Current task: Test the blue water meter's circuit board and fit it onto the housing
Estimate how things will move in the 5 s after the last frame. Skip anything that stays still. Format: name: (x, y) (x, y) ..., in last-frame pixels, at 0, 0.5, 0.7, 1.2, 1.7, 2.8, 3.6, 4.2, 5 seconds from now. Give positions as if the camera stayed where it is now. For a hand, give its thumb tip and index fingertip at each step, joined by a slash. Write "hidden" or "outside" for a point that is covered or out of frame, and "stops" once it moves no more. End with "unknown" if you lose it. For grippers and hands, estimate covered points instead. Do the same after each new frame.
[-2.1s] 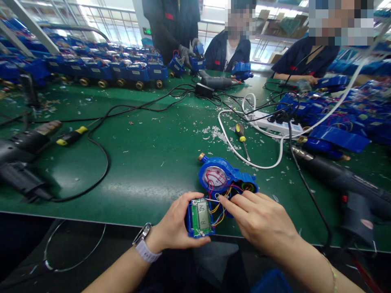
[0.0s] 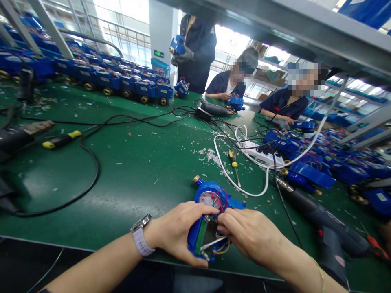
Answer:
blue water meter housing: (217, 198) (217, 198) (217, 198) (216, 212) (210, 218) stops
green LCD circuit board in blue tray: (205, 237) (199, 238) (190, 243) (180, 249) (174, 259) stops
green-handled screwdriver: (220, 239) (216, 250) (215, 254) (211, 265) (204, 269) (194, 262) stops
left hand: (207, 266)/(219, 215) (200, 273)/(208, 216) (191, 273)/(197, 222) (177, 271)/(189, 226) (174, 285)/(181, 236) (179, 281)/(174, 236) (176, 278)/(176, 236) (176, 276)/(176, 236) (175, 274)/(175, 235)

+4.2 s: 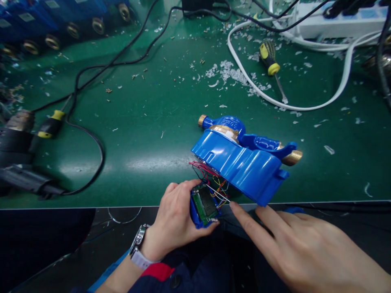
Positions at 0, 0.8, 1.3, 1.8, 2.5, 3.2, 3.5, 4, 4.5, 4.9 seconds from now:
green-handled screwdriver: (230, 202) (230, 204) (230, 203) (232, 203) (231, 203) (226, 204) (222, 203) (224, 200) (222, 196) (237, 203)
right hand: (277, 235)/(233, 203) (273, 234)/(235, 207) (274, 231)/(233, 206) (270, 229)/(230, 205) (270, 228)/(231, 207) (259, 241)/(227, 207) (240, 228)/(222, 196) (246, 220)/(224, 202) (243, 214)/(222, 200) (256, 224)/(235, 206)

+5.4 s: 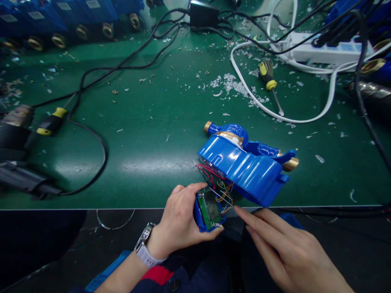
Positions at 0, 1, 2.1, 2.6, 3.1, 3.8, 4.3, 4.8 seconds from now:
blue water meter housing: (243, 165) (243, 165) (239, 158) (238, 155) (237, 156) (240, 155) (243, 152) (248, 159)
green LCD circuit board in blue tray: (208, 208) (209, 208) (210, 218) (220, 229) (219, 225) (222, 226) (218, 219) (210, 204)
green-handled screwdriver: (234, 208) (235, 207) (241, 215) (243, 190) (245, 183) (227, 178) (271, 176) (254, 223)
left hand: (218, 221)/(206, 187) (219, 220)/(208, 187) (221, 227)/(209, 193) (236, 244)/(218, 199) (243, 254)/(214, 191) (241, 252)/(220, 196) (238, 251)/(216, 190) (221, 218)/(207, 182)
right hand: (259, 227)/(235, 211) (263, 230)/(237, 210) (233, 213)/(231, 216) (237, 195)/(233, 206) (244, 191)/(236, 195) (239, 196)/(227, 192) (252, 193)/(252, 188) (281, 250)/(253, 225)

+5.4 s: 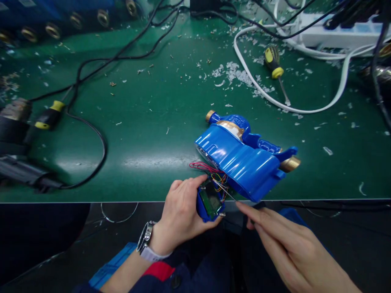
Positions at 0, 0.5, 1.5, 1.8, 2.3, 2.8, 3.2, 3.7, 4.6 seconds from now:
green LCD circuit board in blue tray: (210, 199) (207, 201) (208, 200) (208, 199) (209, 200) (210, 200) (209, 200) (208, 201) (209, 208)
green-handled screwdriver: (237, 203) (232, 202) (227, 203) (228, 200) (224, 197) (224, 196) (224, 195) (227, 195) (248, 192)
left hand: (217, 206)/(207, 179) (216, 209)/(204, 179) (213, 208)/(203, 180) (214, 208)/(203, 177) (211, 208)/(202, 179) (211, 206)/(203, 180) (211, 207)/(203, 181) (213, 207)/(205, 182) (220, 227)/(219, 179)
right hand: (263, 225)/(235, 207) (258, 224)/(232, 205) (247, 231)/(226, 202) (255, 231)/(227, 200) (255, 230)/(225, 199) (265, 240)/(224, 199) (255, 218)/(222, 202) (263, 220)/(228, 200) (284, 204)/(250, 196)

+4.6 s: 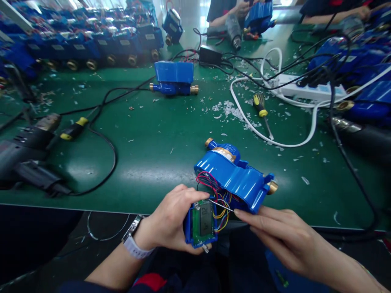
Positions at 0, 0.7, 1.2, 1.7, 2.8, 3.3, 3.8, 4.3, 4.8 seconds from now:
green LCD circuit board in blue tray: (201, 222) (203, 224) (210, 227) (206, 222) (200, 230) (200, 226) (200, 222) (198, 220) (197, 219)
green-handled screwdriver: (234, 211) (242, 214) (260, 208) (292, 218) (234, 225) (232, 220) (231, 218) (228, 218) (225, 214)
left hand: (209, 241)/(210, 197) (211, 241)/(215, 199) (218, 251)/(228, 203) (216, 260)/(216, 195) (212, 260)/(204, 204) (208, 253)/(205, 202) (209, 250)/(203, 199) (207, 249)/(202, 199) (206, 249)/(201, 199)
right hand: (262, 223)/(234, 214) (270, 231)/(239, 220) (283, 210)/(257, 217) (298, 231)/(285, 218) (267, 244)/(239, 231) (257, 231)/(235, 224) (260, 232)/(233, 223) (257, 234)/(231, 222) (242, 222)/(225, 219)

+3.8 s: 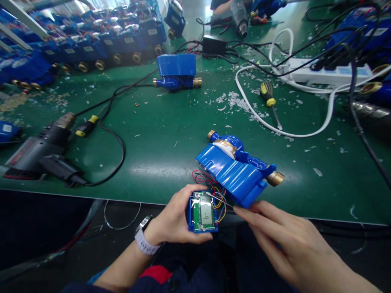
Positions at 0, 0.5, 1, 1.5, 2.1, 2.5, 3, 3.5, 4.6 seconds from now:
blue water meter housing: (233, 170) (233, 170) (233, 169) (233, 169) (229, 164) (232, 162) (227, 160) (242, 129) (252, 124)
green LCD circuit board in blue tray: (203, 211) (201, 209) (200, 208) (199, 208) (198, 209) (203, 208) (212, 200) (243, 164) (274, 161)
green-handled screwdriver: (233, 208) (230, 207) (228, 204) (228, 202) (232, 199) (240, 196) (302, 189) (324, 161) (312, 161)
left hand: (211, 238)/(206, 189) (210, 236)/(205, 190) (208, 236)/(204, 189) (206, 234)/(205, 190) (202, 238)/(206, 192) (204, 239)/(215, 192) (216, 222)/(214, 180) (252, 183)/(235, 149) (275, 172)/(259, 146)
right hand: (263, 221)/(235, 211) (260, 223)/(233, 211) (245, 212)/(227, 209) (250, 213)/(232, 207) (252, 206)/(234, 203) (258, 200)/(241, 200) (309, 197)/(296, 187) (324, 166)/(318, 156) (380, 176)/outside

